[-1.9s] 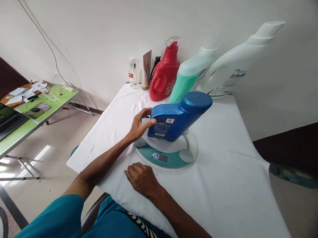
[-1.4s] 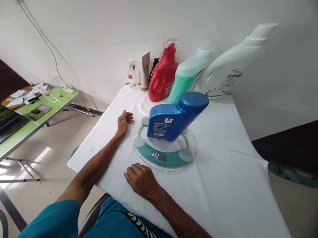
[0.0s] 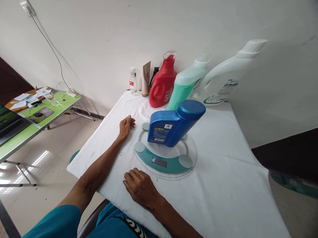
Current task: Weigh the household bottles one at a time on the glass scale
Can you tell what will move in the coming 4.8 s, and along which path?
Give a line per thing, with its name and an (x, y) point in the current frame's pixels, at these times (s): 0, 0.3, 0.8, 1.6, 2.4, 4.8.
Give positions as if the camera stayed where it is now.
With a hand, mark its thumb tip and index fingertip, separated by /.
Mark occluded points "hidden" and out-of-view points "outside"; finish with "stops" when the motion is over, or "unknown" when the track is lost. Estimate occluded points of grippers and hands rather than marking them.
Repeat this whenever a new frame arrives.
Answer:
blue plastic bottle: (174, 126) (174, 126) (174, 126) (174, 126) (172, 125) (222, 97)
left hand: (130, 114)/(135, 122) (131, 114)/(135, 122) (131, 114)/(135, 122) (136, 118)/(142, 116) (170, 136)/(161, 118) (214, 114)/(205, 106)

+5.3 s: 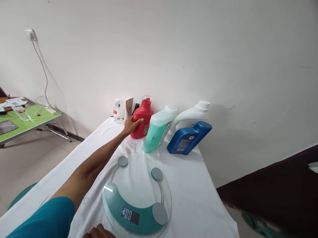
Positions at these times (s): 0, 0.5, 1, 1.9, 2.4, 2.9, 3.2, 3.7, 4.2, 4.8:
red detergent jug: (142, 120) (138, 118) (118, 123) (145, 159) stops
left hand: (143, 119)/(137, 120) (140, 117)/(133, 121) (113, 125)/(102, 132) (139, 168)/(129, 163) (112, 148)/(119, 152) (98, 146)/(99, 149) (98, 145)/(102, 150) (105, 143)/(118, 149) (103, 145)/(110, 155) (108, 147)/(111, 157)

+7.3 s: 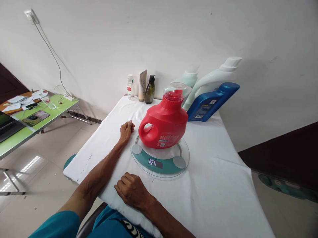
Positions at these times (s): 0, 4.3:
translucent jug of green detergent: (189, 81) (171, 93)
left hand: (132, 119)/(134, 128) (176, 88)/(165, 92)
right hand: (117, 184)/(122, 190) (109, 188)/(117, 190)

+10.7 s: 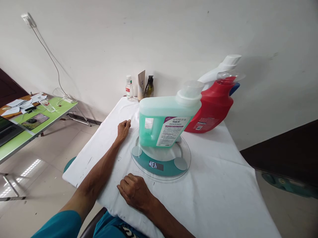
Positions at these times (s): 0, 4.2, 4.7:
dark olive pump bottle: (150, 88) (151, 96) (161, 129)
left hand: (130, 120)/(129, 128) (157, 79)/(155, 86) (174, 115)/(169, 119)

